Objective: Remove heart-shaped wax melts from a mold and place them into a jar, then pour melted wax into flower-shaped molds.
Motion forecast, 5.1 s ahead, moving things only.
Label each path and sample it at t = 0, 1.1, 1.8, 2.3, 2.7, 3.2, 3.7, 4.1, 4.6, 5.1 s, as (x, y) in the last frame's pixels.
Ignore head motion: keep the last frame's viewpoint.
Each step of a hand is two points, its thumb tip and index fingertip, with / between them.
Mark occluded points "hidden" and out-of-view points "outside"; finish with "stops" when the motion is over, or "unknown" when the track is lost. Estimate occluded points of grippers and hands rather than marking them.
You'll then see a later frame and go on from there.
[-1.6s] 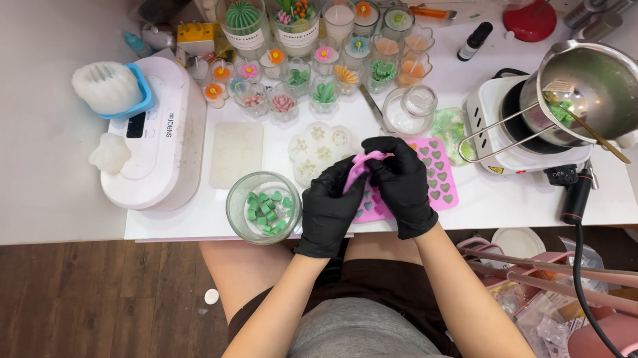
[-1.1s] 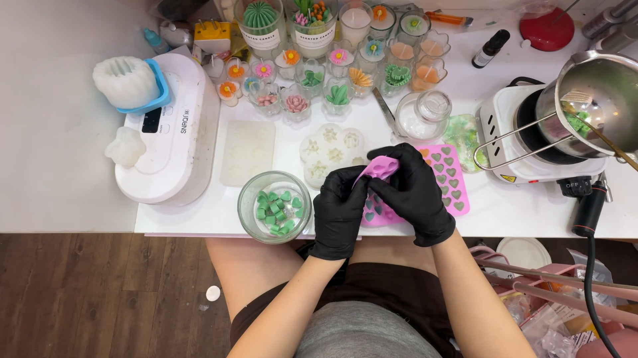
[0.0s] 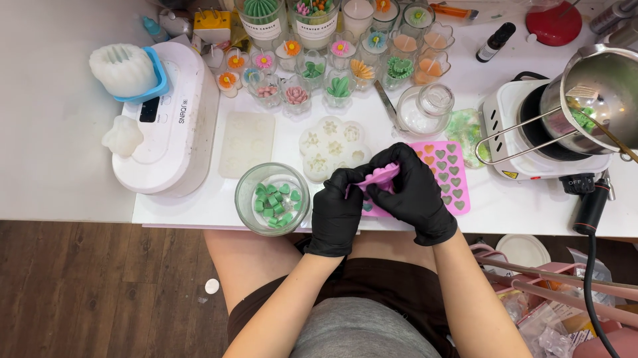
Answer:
pink silicone heart mold: (414, 179) (415, 180) (416, 188) (412, 188) (413, 188) (416, 192) (421, 192) (412, 192) (417, 193) (411, 202)
left hand: (355, 187)/(360, 177) (362, 193)/(359, 181) (363, 199)/(358, 182) (368, 208)/(365, 193) (395, 190)/(382, 167) (380, 189)/(381, 176) (380, 189)/(380, 170) (372, 185)/(369, 167) (374, 215)/(381, 200) (356, 253)/(362, 241)
right hand: (370, 189)/(381, 165) (373, 179)/(399, 174) (380, 177)/(401, 159) (420, 180)/(431, 146) (468, 202)/(466, 188) (400, 209)/(413, 179) (388, 192)/(401, 183) (445, 184)/(448, 176) (471, 205)/(479, 193) (469, 208)/(478, 200)

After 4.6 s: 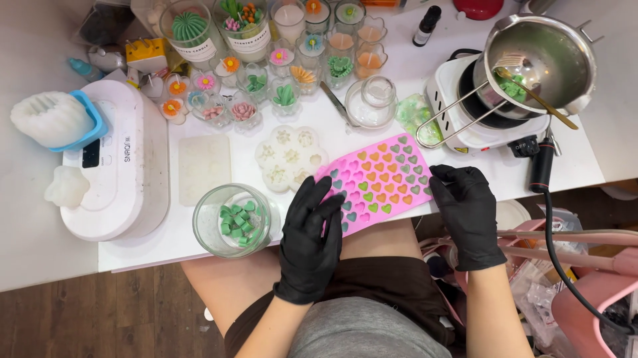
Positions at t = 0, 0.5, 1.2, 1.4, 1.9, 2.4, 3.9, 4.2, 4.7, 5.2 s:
small scalloped glass cup: (255, 85) (255, 85) (255, 85) (255, 85) (255, 85) (255, 85) (231, 174) (215, 195) (221, 213) (198, 201)
bunch of green wax hearts: (255, 84) (255, 84) (255, 84) (255, 84) (255, 84) (255, 84) (240, 168) (226, 188) (239, 207) (216, 197)
left hand: (337, 214)/(339, 199) (327, 256)/(329, 243) (332, 251)/(334, 237) (339, 234)/(342, 219) (356, 211)/(362, 196) (208, 264)/(164, 209) (204, 199)/(205, 165) (203, 230)/(177, 188) (212, 242)/(179, 219) (211, 230)/(174, 191)
right hand: (432, 184)/(437, 171) (432, 187)/(438, 178) (450, 173)/(449, 169) (457, 177)/(452, 170) (460, 182)/(457, 183) (340, 171)/(334, 150) (223, 203)/(205, 157) (245, 215)/(217, 180) (254, 215)/(243, 206) (230, 210)/(191, 198)

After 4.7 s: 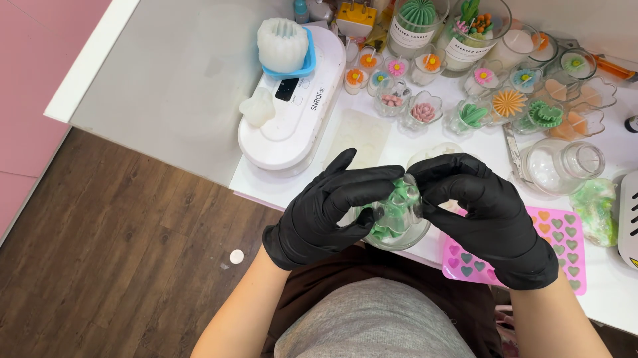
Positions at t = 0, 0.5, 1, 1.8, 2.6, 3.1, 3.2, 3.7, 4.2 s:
pink silicone heart mold: (514, 249) (514, 249) (514, 249) (514, 249) (514, 249) (514, 249) (514, 249) (514, 249) (535, 246)
small scalloped glass cup: (395, 199) (387, 178) (393, 183) (376, 176) (467, 73) (446, 88) (453, 85) stops
bunch of green wax hearts: (399, 199) (382, 179) (385, 187) hidden hidden hidden hidden hidden hidden
left hand: (375, 220)/(387, 191) (384, 211)/(373, 157) (387, 221)/(371, 164) (370, 207)/(359, 154) (453, 55)/(462, 48) (440, 65)/(450, 60) (449, 68)/(458, 59) (454, 277)/(440, 233) (491, 250)/(473, 242)
right hand: (418, 217)/(425, 206) (411, 203)/(397, 175) (414, 210)/(405, 181) (449, 208)/(438, 196) (514, 230)/(509, 219) (577, 246)/(577, 237) (564, 248)/(564, 239) (493, 258)/(497, 241) (474, 269)/(494, 235)

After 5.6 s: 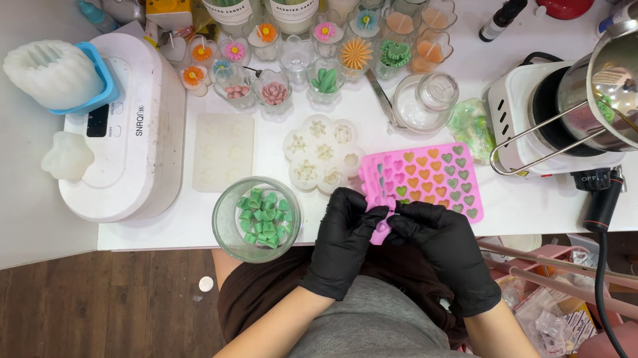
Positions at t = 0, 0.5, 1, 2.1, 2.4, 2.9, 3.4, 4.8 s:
pink silicone heart mold: (419, 186) (419, 186) (419, 182) (413, 191) (406, 191) (398, 191) (388, 203) (391, 200)
small handful of teal wax hearts: hidden hidden (420, 215) (374, 93) (299, 55) stops
left hand: (381, 214)/(367, 211) (386, 216)/(372, 209) (386, 220)/(373, 206) (382, 223)/(375, 191) (376, 219)/(370, 199) (377, 213)/(367, 200) (377, 217)/(370, 206) (375, 217)/(372, 205)
right hand: (400, 225)/(397, 210) (405, 219)/(400, 207) (405, 235)/(401, 205) (344, 109)/(345, 82) (295, 56)/(277, 16) (280, 56)/(268, 38) (231, 66)/(253, 73) (264, 70)/(265, 67)

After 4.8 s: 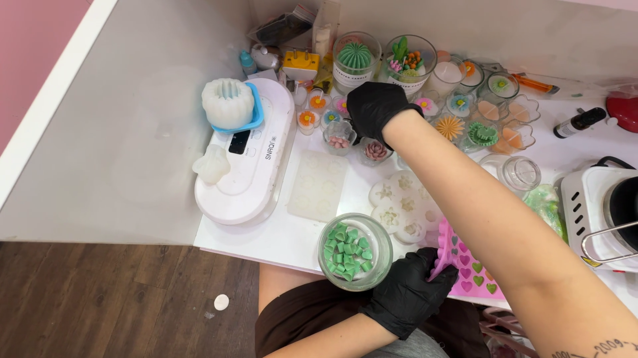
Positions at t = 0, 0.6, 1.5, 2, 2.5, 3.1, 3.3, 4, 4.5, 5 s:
pink silicone heart mold: (471, 261) (479, 257) (511, 252) (504, 256) (500, 257) (501, 254) (505, 247) (492, 243) (499, 242) (487, 242)
handful of teal wax hearts: hidden hidden hidden hidden (493, 245) (498, 245) (500, 246) (507, 246) (505, 257) (492, 260)
left hand: (455, 272)/(447, 260) (458, 269)/(443, 257) (477, 255)/(462, 234) (486, 247)/(479, 237) (477, 253)/(480, 237) (477, 243)/(477, 234) (470, 239)/(469, 224) (476, 246)/(471, 239) (467, 235)/(454, 224) (464, 244)/(451, 235)
right hand: (364, 119)/(363, 115) (408, 109)/(419, 101) (514, 264)/(505, 242) (487, 266)/(491, 237) (504, 252)/(499, 231) (499, 249)/(493, 229) (515, 242)/(504, 225) (477, 250)/(488, 234) (492, 259)/(482, 240) (469, 270)/(483, 237)

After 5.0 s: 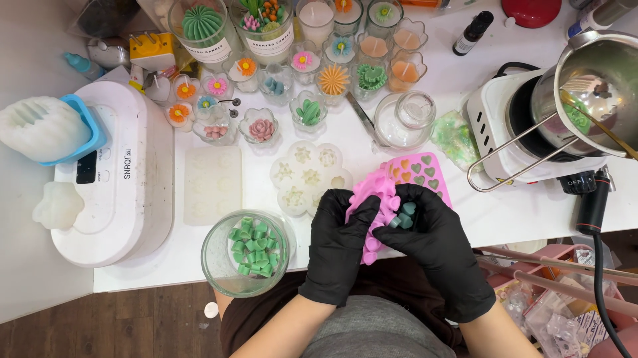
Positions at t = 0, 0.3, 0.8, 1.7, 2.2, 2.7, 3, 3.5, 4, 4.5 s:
pink silicone heart mold: (394, 199) (393, 200) (390, 207) (377, 210) (384, 205) (390, 207) (382, 209) (374, 215) (388, 195) (395, 196)
handful of teal wax hearts: (403, 216) (410, 208) (334, 98) (275, 72) hidden hidden hidden hidden hidden hidden
teal wax heart: hidden hidden hidden hidden hidden hidden hidden hidden (387, 219) (417, 221)
left hand: (371, 209)/(358, 202) (359, 215)/(360, 196) (384, 235)/(354, 201) (380, 236)/(354, 198) (367, 231)/(353, 202) (367, 233)/(346, 201) (368, 236)/(346, 204) (363, 235)/(349, 208) (372, 229)/(368, 215) (372, 224)/(361, 210)
right hand: (381, 234)/(391, 194) (397, 218)/(392, 194) (319, 108)/(308, 86) (274, 83)/(263, 59) (312, 75)/(304, 60) (288, 136)/(299, 134) (274, 110)/(296, 109) (309, 89)/(316, 91) (388, 231)/(389, 206) (398, 230)/(391, 210)

